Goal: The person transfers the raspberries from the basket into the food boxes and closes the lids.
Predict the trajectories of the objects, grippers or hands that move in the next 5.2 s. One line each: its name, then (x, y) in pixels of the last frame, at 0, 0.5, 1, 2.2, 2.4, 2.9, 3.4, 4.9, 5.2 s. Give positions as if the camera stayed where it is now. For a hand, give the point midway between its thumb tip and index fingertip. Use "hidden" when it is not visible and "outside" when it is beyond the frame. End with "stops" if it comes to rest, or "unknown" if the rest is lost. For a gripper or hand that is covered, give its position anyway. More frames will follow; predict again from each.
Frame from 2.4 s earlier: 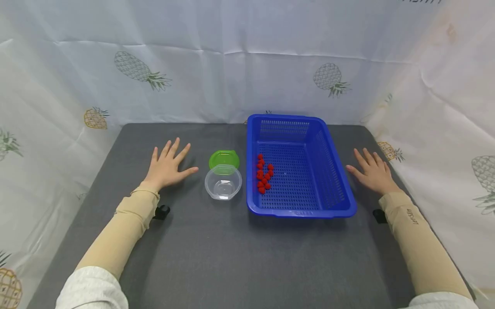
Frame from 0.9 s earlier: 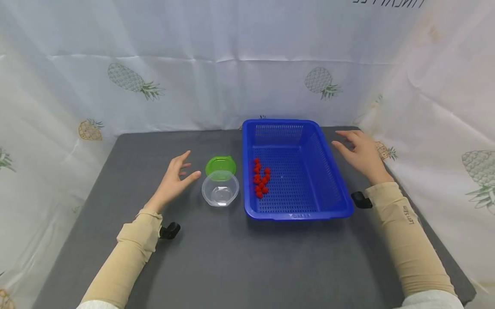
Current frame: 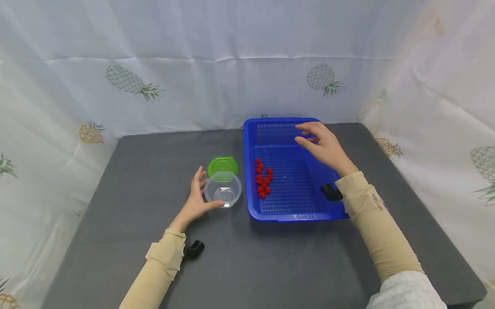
red raspberry: (270, 171) (270, 171) (270, 171) (270, 171) (270, 170) (271, 171) (269, 169) (230, 159) (223, 167)
left hand: (210, 186) (214, 191) (214, 192) (218, 192) stops
right hand: (297, 133) (282, 139) (274, 153) (270, 170) (270, 171) (271, 173) (270, 171) (232, 159) (224, 169)

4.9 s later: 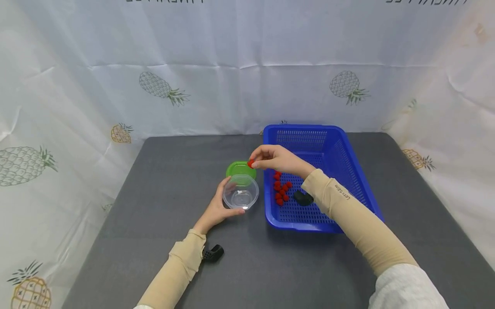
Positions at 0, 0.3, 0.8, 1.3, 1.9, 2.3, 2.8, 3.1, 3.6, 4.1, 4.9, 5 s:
red raspberry: (251, 163) (243, 170) (240, 177) (238, 181) (238, 184) (234, 186) (238, 191) (237, 203) stops
right hand: (252, 163) (244, 172) (241, 181) (238, 183) (239, 186) (235, 185) (238, 190) (238, 190) (236, 188) (236, 174) (279, 160) (282, 165)

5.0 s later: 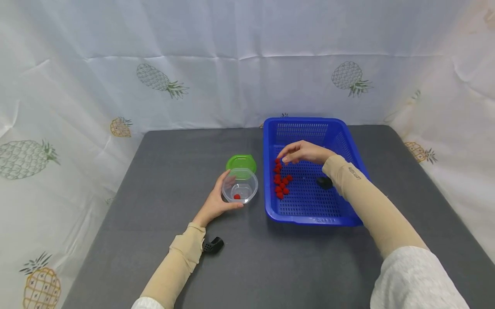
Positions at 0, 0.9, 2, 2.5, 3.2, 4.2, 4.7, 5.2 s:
red raspberry: (289, 178) (289, 177) (285, 155) (265, 141) (236, 147) (233, 171) (238, 180) (238, 182)
right hand: (281, 159) (290, 178) (284, 154) (264, 139) (235, 145) (230, 171) (233, 180) (235, 181)

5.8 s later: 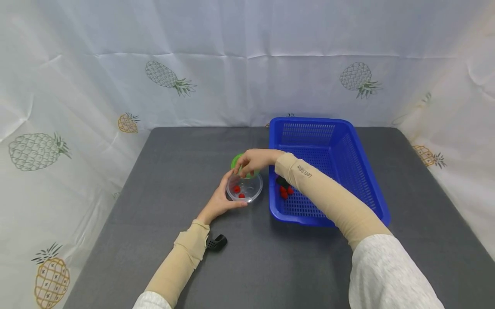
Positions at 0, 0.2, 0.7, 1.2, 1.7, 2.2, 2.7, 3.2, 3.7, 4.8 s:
red raspberry: (290, 181) (290, 181) (290, 181) (290, 181) (290, 181) (290, 181) (290, 181) (290, 181) (290, 180) (290, 166)
right hand: (236, 176) (236, 175) (238, 159) (267, 138) (286, 151) (288, 173) (291, 177) (291, 181) (292, 181) (290, 167)

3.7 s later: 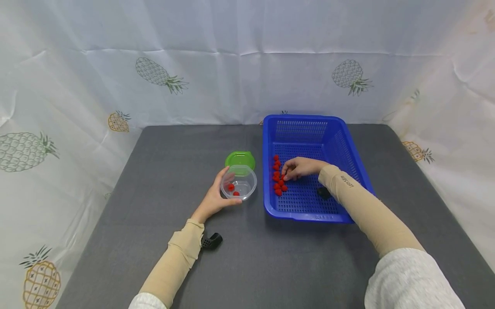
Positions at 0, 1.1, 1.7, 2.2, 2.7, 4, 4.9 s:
red raspberry: (284, 178) (283, 164) (278, 154) (265, 147) (253, 148) (230, 169) (235, 178)
right hand: (285, 178) (284, 164) (280, 154) (266, 147) (254, 147) (228, 168) (233, 177)

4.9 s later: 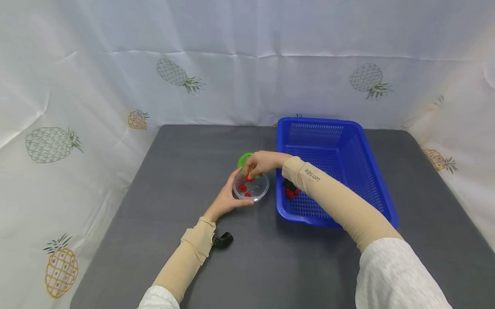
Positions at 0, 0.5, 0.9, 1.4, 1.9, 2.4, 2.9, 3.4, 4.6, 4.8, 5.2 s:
red raspberry: (248, 179) (256, 194) stops
right hand: (247, 178) (244, 176) (242, 172) (247, 159) (265, 148) (284, 149) (290, 166) (290, 175) (289, 178) (288, 175) (289, 169)

